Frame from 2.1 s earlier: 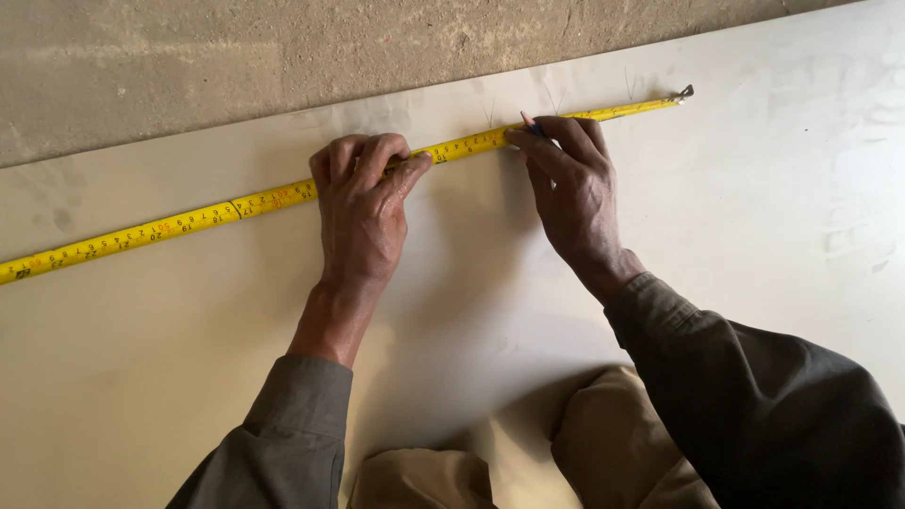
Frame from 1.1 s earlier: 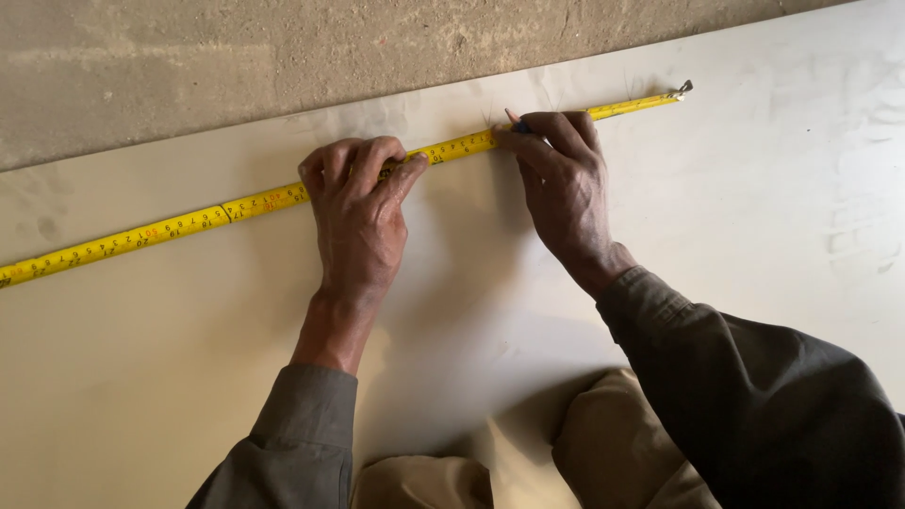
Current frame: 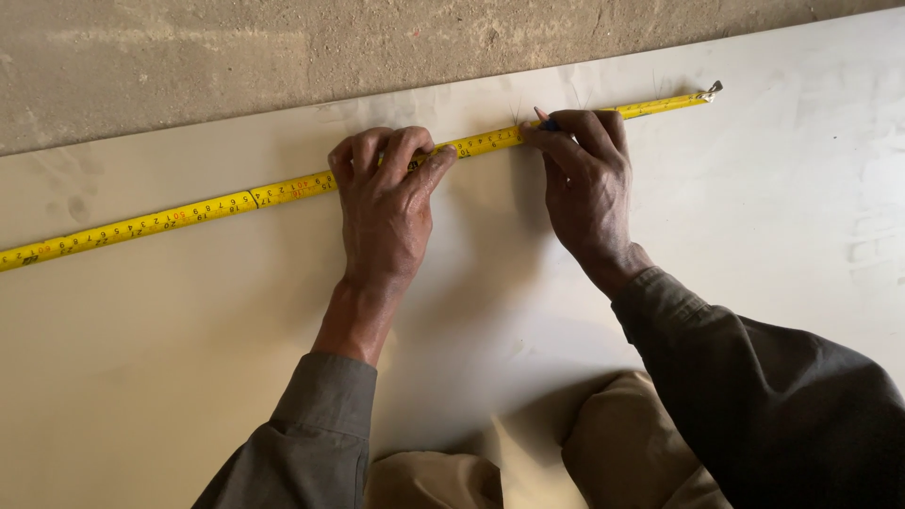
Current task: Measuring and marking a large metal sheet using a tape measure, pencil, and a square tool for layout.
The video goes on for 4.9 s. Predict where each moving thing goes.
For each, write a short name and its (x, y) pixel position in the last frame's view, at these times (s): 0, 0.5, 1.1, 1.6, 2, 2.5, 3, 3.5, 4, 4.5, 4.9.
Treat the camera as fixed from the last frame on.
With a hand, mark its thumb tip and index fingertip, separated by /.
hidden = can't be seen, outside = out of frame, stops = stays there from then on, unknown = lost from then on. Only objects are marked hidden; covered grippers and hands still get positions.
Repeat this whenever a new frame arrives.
yellow tape measure: (467, 147) (267, 195) (254, 190) (244, 187) (245, 189) (246, 190) (244, 190) (233, 190) (165, 212) (126, 222) (131, 221)
short blue pencil: (547, 122) (544, 121) (546, 131) (547, 125) (545, 124) (546, 125) (542, 124) (580, 126) (89, 171) (136, 173) (124, 175)
left hand: (431, 157)/(448, 154) outside outside (89, 228)/(77, 199) (94, 231)/(101, 216) (106, 230)/(118, 220) (102, 230)/(117, 205) (118, 222)/(117, 202) (95, 237)/(92, 217) (85, 247)/(88, 219) (83, 244)/(87, 220)
right hand: (540, 130)/(525, 130) (539, 134)/(522, 131) (542, 143)/(520, 137) (541, 135)/(523, 136) (538, 134)/(520, 131) (543, 134)/(521, 128) (533, 134)/(517, 133) (553, 137)/(541, 115) (48, 184)/(101, 196) (104, 186)/(127, 187) (101, 192)/(125, 197)

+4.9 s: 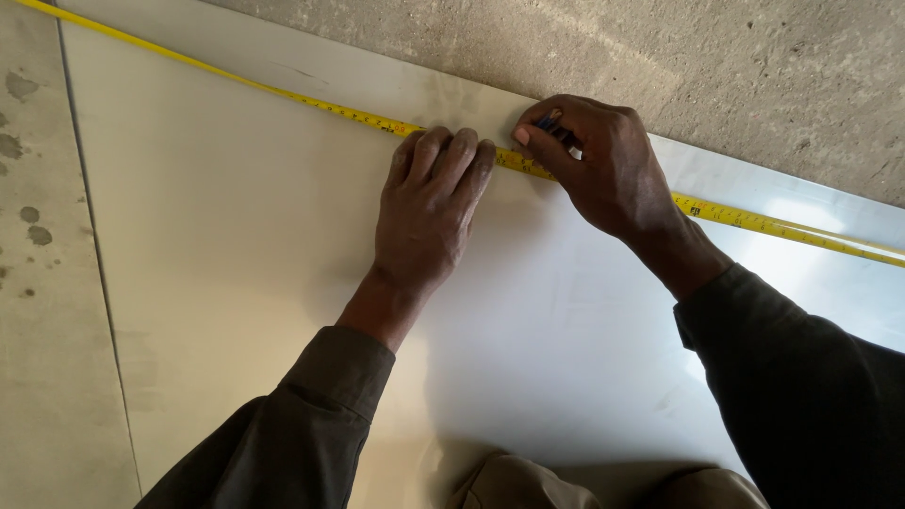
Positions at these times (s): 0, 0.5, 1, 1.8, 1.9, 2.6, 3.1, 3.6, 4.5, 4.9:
yellow tape measure: (523, 164) (536, 168) (515, 161) (526, 170) (523, 168) (516, 170) (494, 164) (450, 150) (377, 129) (351, 123)
short blue pencil: (549, 126) (570, 110) (551, 132) (556, 132) (556, 144) (556, 153) (555, 150) (548, 146) (385, 79) (367, 83)
left hand: (467, 164)/(483, 146) (473, 161)/(484, 148) (468, 160)/(482, 147) (469, 166)/(483, 153) (471, 168)/(486, 152) (470, 169)/(487, 156) (381, 145)/(397, 137) (273, 128)/(308, 110) (280, 114)/(315, 105) (269, 123)/(310, 106)
right hand: (524, 131)/(520, 141) (545, 108)/(535, 106) (534, 135)/(530, 145) (543, 127)/(524, 109) (539, 139)/(519, 127) (562, 178)/(538, 171) (564, 185)/(542, 162) (554, 176)/(532, 161) (360, 88)/(354, 85) (335, 88)/(344, 106)

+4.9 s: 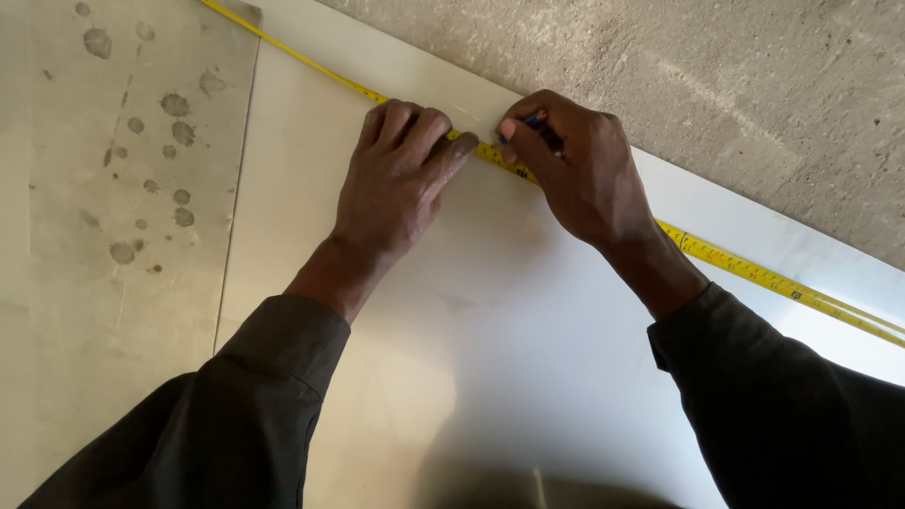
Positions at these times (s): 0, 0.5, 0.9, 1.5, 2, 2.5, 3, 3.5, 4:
yellow tape measure: (498, 158) (499, 159) (494, 158) (519, 173) (552, 181) (561, 182) (554, 179) (546, 175) (533, 170)
short blue pencil: (537, 127) (532, 127) (530, 128) (558, 114) (697, 191) (695, 176) (695, 172) (692, 173) (703, 172)
left hand: (420, 147)/(467, 138) (422, 146)/(468, 137) (427, 143)/(465, 138) (435, 144)/(470, 140) (433, 137)/(472, 143) (431, 137)/(480, 139) (433, 137)/(475, 139) (439, 133)/(475, 135) (426, 133)/(462, 129)
right hand: (509, 127)/(506, 144) (507, 127)/(504, 142) (512, 127)/(508, 140) (547, 111)/(533, 97) (658, 208)/(674, 187) (652, 215)/(668, 196) (653, 213)/(668, 187) (651, 213)/(663, 187) (667, 202)/(672, 181)

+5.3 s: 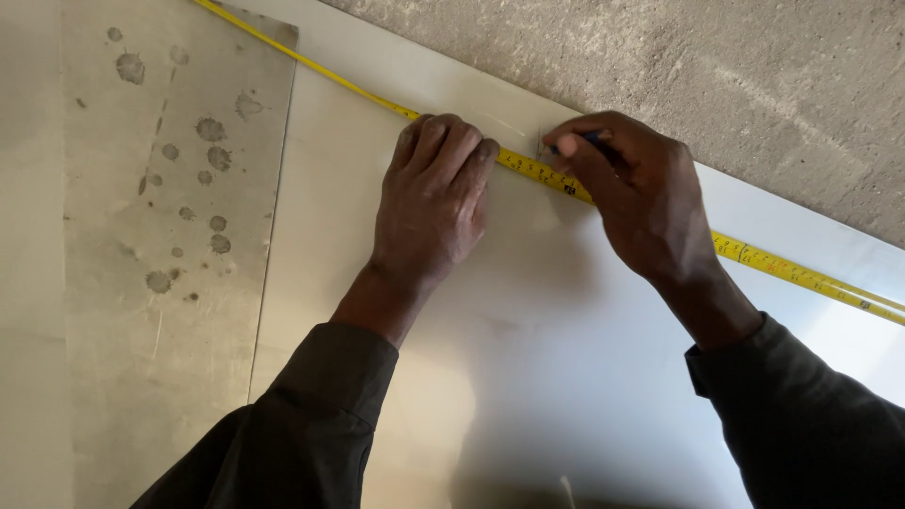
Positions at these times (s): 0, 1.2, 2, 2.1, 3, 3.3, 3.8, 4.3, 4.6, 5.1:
yellow tape measure: (552, 178) (546, 178) (542, 179) (540, 176) (541, 179) (535, 171) (519, 165) (520, 168) (518, 167) (524, 171)
short blue pencil: (583, 140) (568, 118) (558, 109) (559, 116) (560, 113) (565, 123) (545, 131) (539, 124) (536, 124) (540, 100)
left hand: (464, 153)/(482, 158) (459, 160)/(481, 158) (463, 160)/(481, 158) (467, 161)/(481, 152) (467, 165)/(484, 156) (467, 159)/(489, 153) (459, 164)/(487, 142) (456, 164)/(488, 146) stops
right hand: (563, 139)/(548, 146) (549, 116)/(532, 126) (535, 106)/(525, 99) (537, 114)/(523, 119) (546, 107)/(529, 85) (542, 118)/(528, 123) (523, 131)/(517, 136) (515, 130)/(512, 139) (512, 132)/(505, 138) (525, 103)/(514, 95)

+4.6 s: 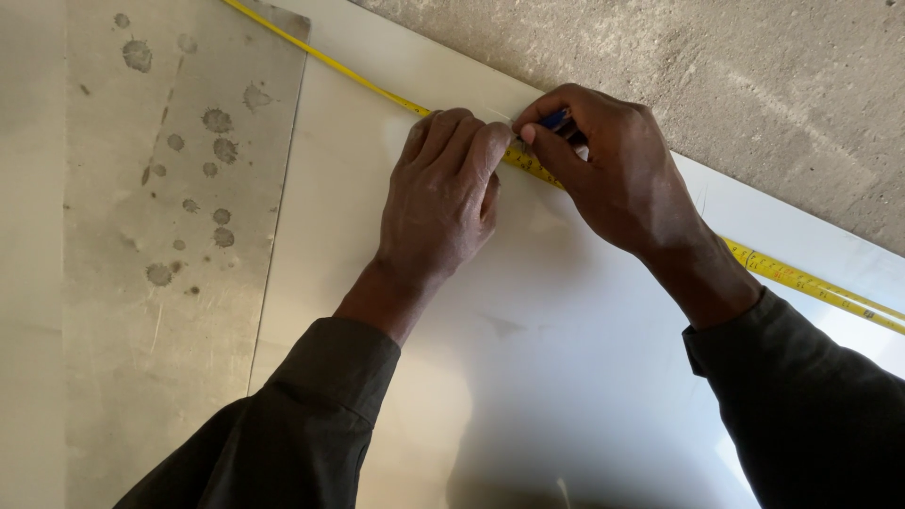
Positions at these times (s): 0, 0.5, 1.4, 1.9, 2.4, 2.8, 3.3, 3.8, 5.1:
yellow tape measure: (532, 165) (539, 170) (520, 162) (571, 182) (590, 178) (588, 171) (577, 172) (467, 122) (428, 264)
short blue pencil: (553, 122) (558, 97) (542, 129) (632, 236) (616, 337) (612, 333) (611, 329) (617, 338) outside
left hand: (470, 163)/(500, 145) (466, 167)/(495, 145) (470, 161)/(497, 147) (468, 158)/(495, 147) (473, 156)/(504, 145) (477, 145)/(504, 134) (490, 146)/(503, 123) (455, 120)/(468, 64) (94, 39)/outside
right hand: (528, 130)/(521, 135) (542, 100)/(532, 92) (516, 131)/(517, 136) (650, 239)/(635, 240) (616, 362)/(601, 352) (608, 361)/(601, 351) (602, 357)/(590, 343) (603, 366)/(605, 351) (633, 402)/(622, 398)

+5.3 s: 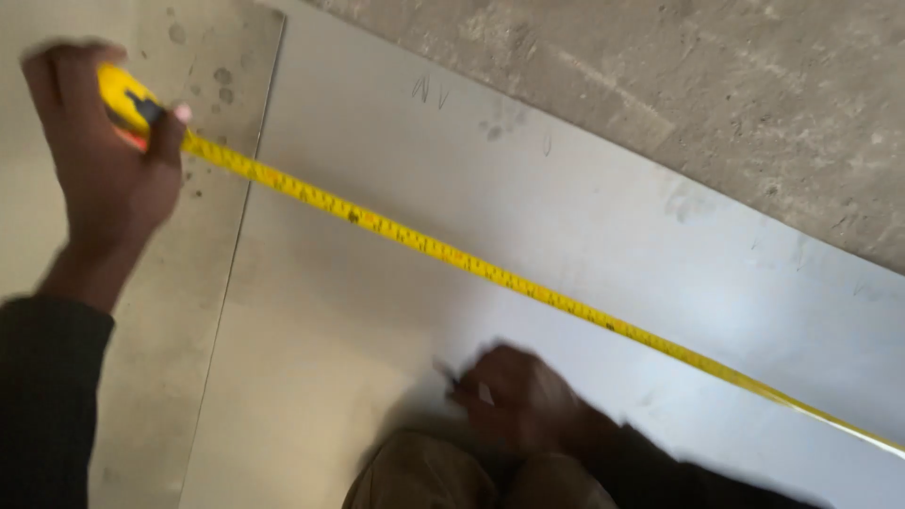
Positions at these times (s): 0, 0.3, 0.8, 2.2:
yellow tape measure: (353, 215) (404, 283) (401, 286) (367, 219)
short blue pencil: (452, 379) (620, 346) (562, 426) (483, 312)
left hand: (186, 103)/(120, 60) (250, 187)/(203, 159) (327, 179)/(294, 146) (384, 211)/(355, 175)
right hand: (469, 382)/(458, 377) (630, 362)/(622, 373) (564, 438)/(566, 452) (488, 306)/(477, 309)

